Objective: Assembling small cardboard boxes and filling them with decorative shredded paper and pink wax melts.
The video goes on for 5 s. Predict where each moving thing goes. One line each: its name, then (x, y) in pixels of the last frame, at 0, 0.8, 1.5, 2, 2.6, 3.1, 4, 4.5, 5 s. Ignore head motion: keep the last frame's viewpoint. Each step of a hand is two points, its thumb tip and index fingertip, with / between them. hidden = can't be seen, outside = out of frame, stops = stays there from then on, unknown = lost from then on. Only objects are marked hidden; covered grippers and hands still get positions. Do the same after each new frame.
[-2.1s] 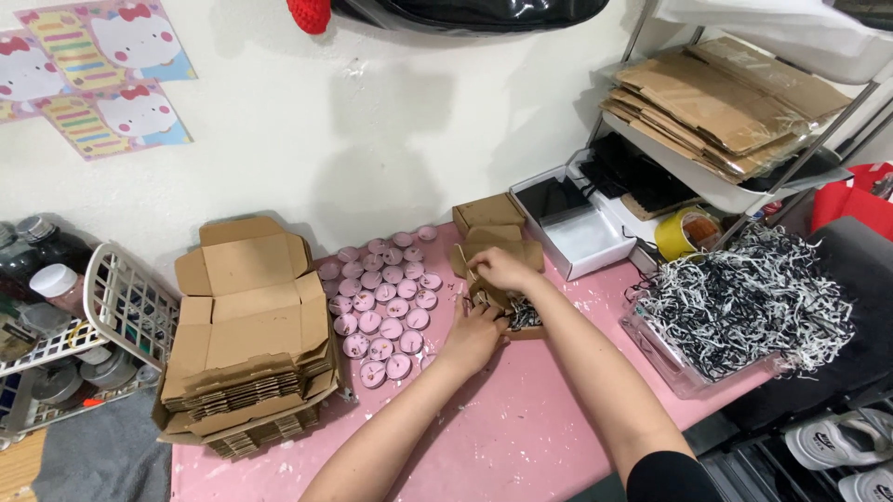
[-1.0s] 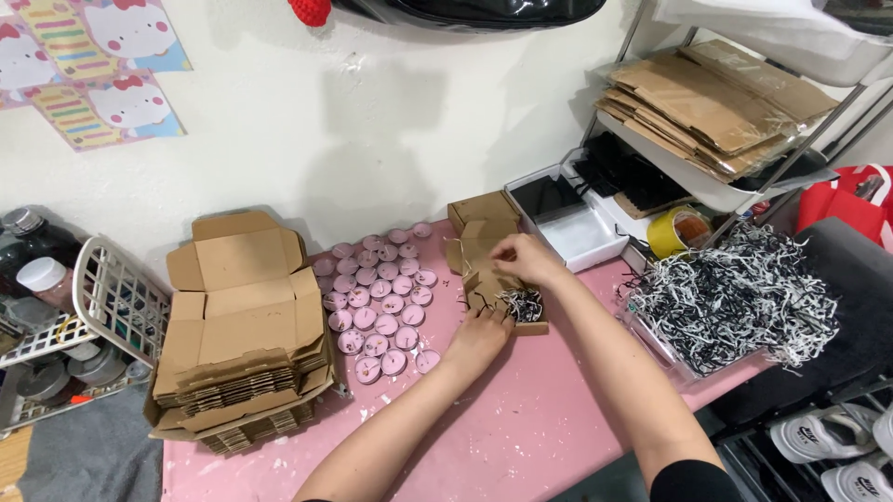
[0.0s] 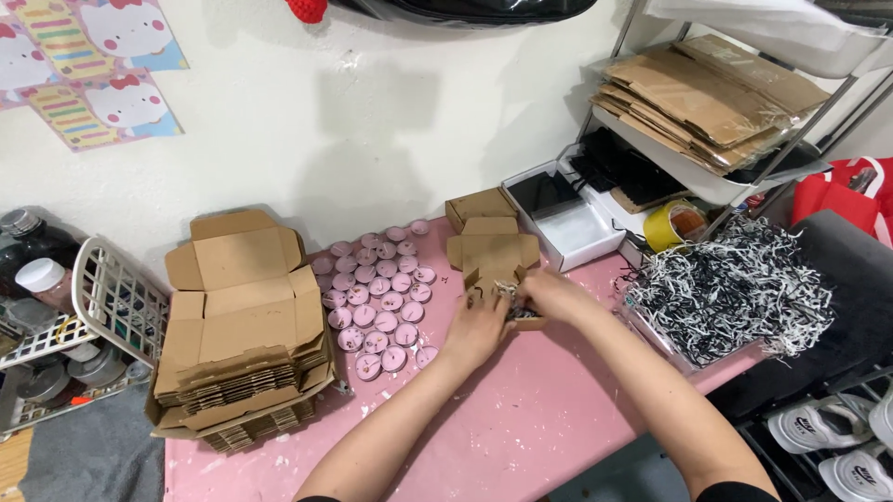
small cardboard mailer box: (504, 297) (515, 294) (542, 289) (545, 298) (549, 286) (544, 296) (559, 298) (549, 285) (525, 282)
left hand: (506, 322)/(501, 297) (507, 314)/(500, 300) (510, 332)/(507, 307) (506, 319)/(492, 300) (469, 298)/(467, 283) (467, 312)/(469, 303) (483, 308)/(472, 307) (501, 330)/(499, 319) (463, 312)/(468, 289)
right hand: (530, 304)/(523, 303) (518, 303)/(516, 295) (533, 310)/(530, 285) (526, 320)/(519, 313) (532, 322)/(524, 283) (539, 301)/(535, 277) (539, 299)/(539, 289) (530, 320)/(529, 310) (516, 326)/(517, 300)

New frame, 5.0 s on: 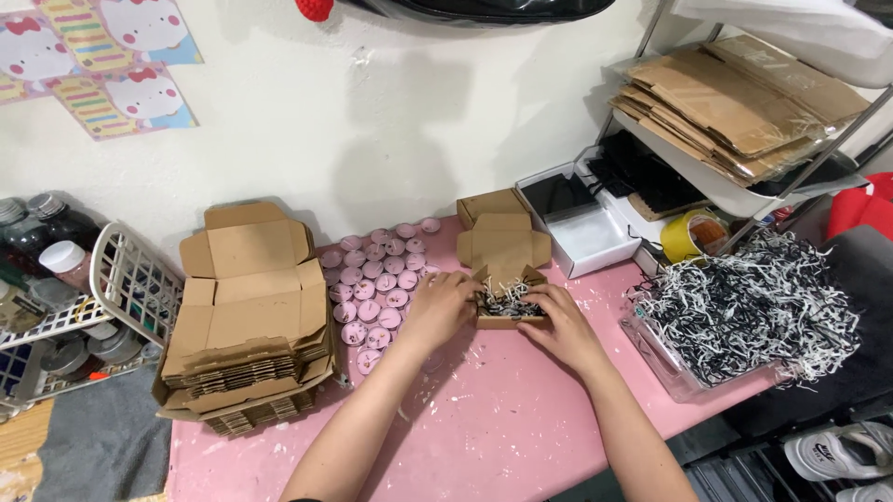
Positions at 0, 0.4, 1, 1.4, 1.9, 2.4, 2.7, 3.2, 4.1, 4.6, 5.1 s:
small cardboard mailer box: (507, 291) (499, 274) (507, 276) (495, 247) stops
black and white shredded paper filling: (507, 300) (494, 282) (514, 290) (496, 262) stops
small clear plastic bag: hidden hidden hidden (605, 230) (501, 251) (483, 281) (473, 302) (476, 306) (463, 312) (485, 335) (487, 358)
left hand: (468, 310)/(475, 288) (451, 295)/(449, 277) (483, 310)/(481, 288) (495, 320)/(490, 296) (497, 268)/(474, 223) (474, 281)/(470, 269) (479, 282)/(477, 269) (479, 287)/(476, 275) (480, 295)/(478, 270) (481, 307)/(481, 291) (489, 311)/(490, 304)
right hand: (521, 328)/(524, 302) (517, 311)/(526, 288) (577, 253)/(589, 237) (569, 251)/(587, 244) (526, 254)/(522, 233) (510, 276)/(503, 268) (503, 285)/(497, 263) (495, 300)/(492, 286) (496, 304)/(492, 286) (496, 316)/(486, 309) (508, 326)/(504, 323)

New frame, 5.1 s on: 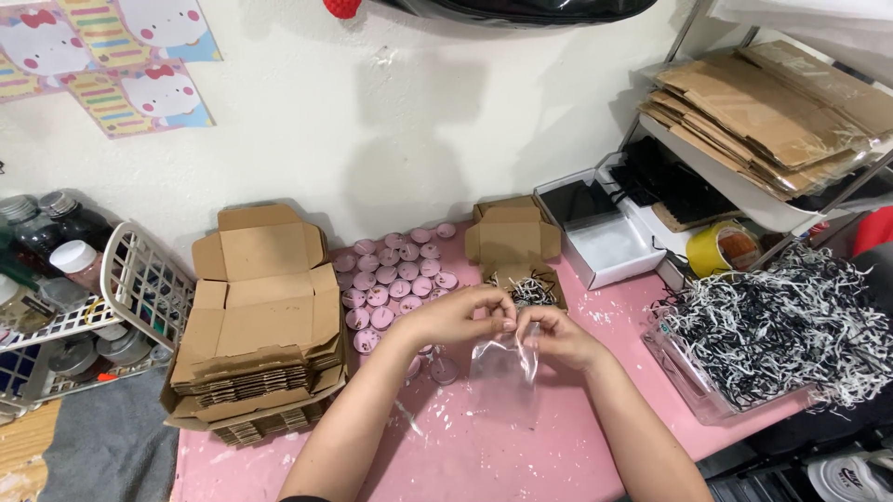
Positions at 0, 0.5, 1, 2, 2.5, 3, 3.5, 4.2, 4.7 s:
small clear plastic bag: (504, 378) (510, 375) (493, 349) (492, 345) (499, 347) (499, 357) (506, 355) (510, 351) (512, 350)
round pink wax melt: (444, 370) (444, 370) (444, 370) (523, 302) (515, 306) (514, 303) (521, 297) (523, 304) (517, 330)
left hand: (507, 329)/(508, 322) (503, 324)/(501, 331) (492, 301)/(489, 305) (489, 337)/(485, 327) (500, 342)/(499, 328) (504, 338)/(503, 321) (507, 324)/(507, 306) (515, 323)/(506, 312) (518, 317)/(508, 304)
right hand: (525, 345)/(521, 341) (536, 348)/(524, 341) (522, 303)/(510, 295) (527, 321)/(528, 276) (527, 326)/(516, 292) (521, 322)/(524, 291) (524, 319)/(518, 285) (531, 303)/(518, 286) (530, 313)/(530, 304)

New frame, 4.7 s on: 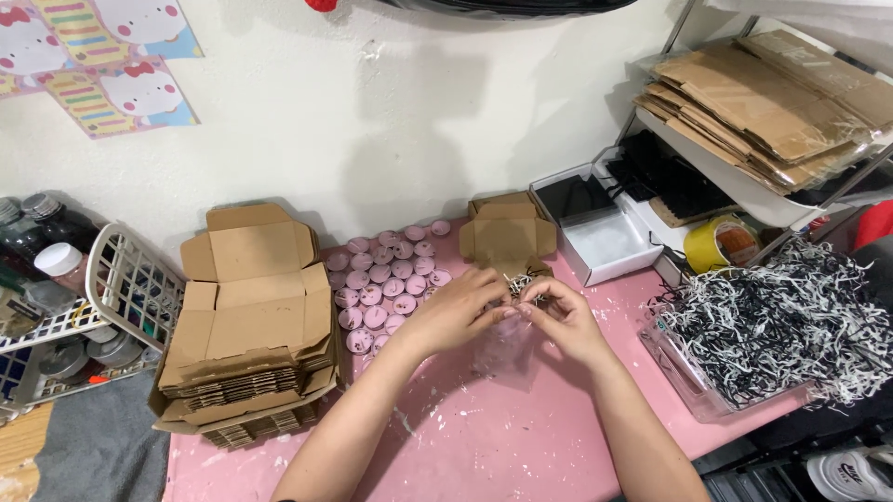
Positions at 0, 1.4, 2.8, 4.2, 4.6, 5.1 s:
small cardboard mailer box: (511, 261) (511, 261) (512, 278) (516, 285) (512, 280) (504, 284)
black and white shredded paper filling: (520, 286) hidden (509, 288) (504, 299) (499, 286) (493, 291)
small clear plastic bag: (507, 349) (518, 313) (515, 279) (517, 295) (508, 284) (501, 290)
round pink wax melt: (511, 329) (516, 323) (537, 281) (531, 299) (519, 283) (511, 290)
left hand: (511, 316)/(501, 303) (509, 300)/(496, 293) (487, 310)/(467, 271) (502, 332)/(468, 269) (496, 310)/(463, 252) (495, 313)/(457, 260)
right hand: (524, 311)/(524, 302) (526, 310)/(517, 286) (538, 274)/(533, 249) (561, 264)/(562, 244) (539, 280)/(547, 242) (520, 302)/(535, 253)

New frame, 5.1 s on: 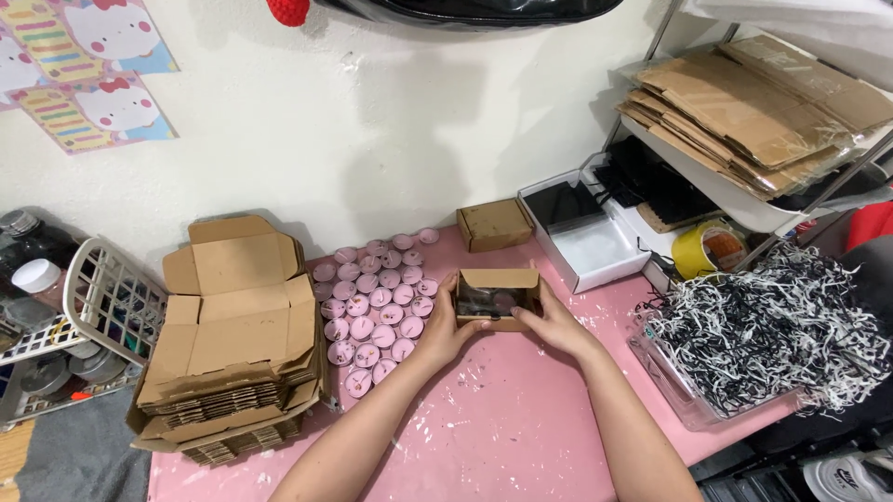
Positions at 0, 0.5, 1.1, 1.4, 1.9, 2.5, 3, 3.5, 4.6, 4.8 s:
small cardboard mailer box: (498, 296) (496, 294) (497, 294) (495, 291) (503, 268) (516, 252) (515, 266) stops
foldable cardboard box blank: (234, 308) (234, 308) (234, 308) (234, 308) (234, 308) (234, 308) (234, 308) (233, 306) (388, 266) (429, 301)
left hand: (490, 324)/(451, 271) (482, 319)/(448, 265) (482, 310)/(471, 283) (489, 319)/(476, 290) (475, 309)/(480, 278) (490, 294)/(485, 258) (358, 338)/(347, 324) (289, 333)/(290, 331) (401, 360)/(373, 346) (495, 396)/(493, 382)
right hand: (515, 313)/(529, 263) (509, 321)/(532, 264) (518, 307)/(518, 283) (521, 306)/(514, 287) (516, 307)/(504, 281) (513, 304)/(508, 261) (471, 322)/(462, 296) (352, 337)/(336, 330) (434, 263)/(395, 260) (536, 314)/(476, 304)

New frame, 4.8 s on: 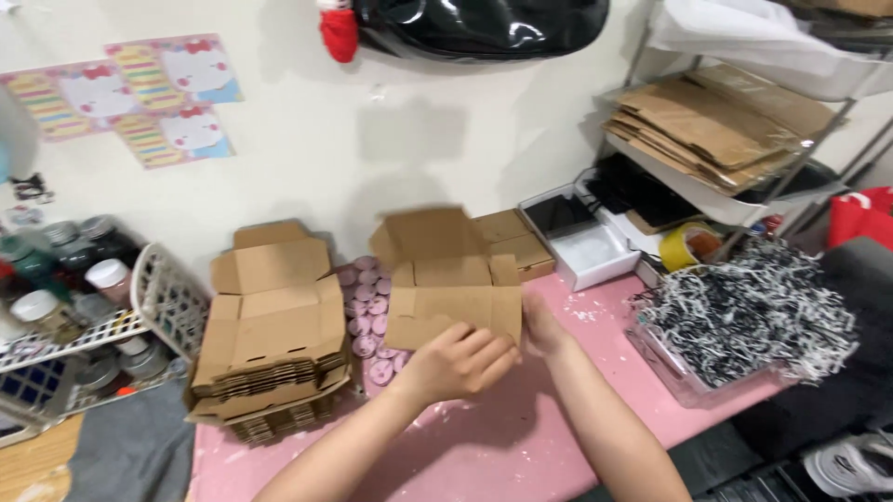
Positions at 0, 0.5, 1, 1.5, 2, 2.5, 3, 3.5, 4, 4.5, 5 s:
foldable cardboard box blank: (446, 283) (529, 279) (531, 295) (503, 278) (507, 284) (506, 293) (501, 274) (501, 266) (511, 283) (503, 277) (507, 291)
left hand: (506, 356)/(504, 344) (526, 325)/(464, 262) (495, 331)/(494, 281) (480, 304)/(465, 278) (479, 301)/(465, 286) (487, 311)/(469, 284) (489, 318)/(476, 276) (485, 316)/(466, 281) (488, 327)/(472, 279) (488, 322)/(460, 277) (487, 308)/(471, 278)
right hand: (539, 294)/(486, 290) (567, 290)/(565, 272) (556, 305)/(559, 277) (561, 299)/(555, 263) (557, 314)/(566, 291) (528, 319)/(551, 267) (571, 289)/(538, 275) (534, 316)/(543, 263) (528, 322)/(545, 282) (531, 313)/(552, 267) (499, 348)/(515, 296)

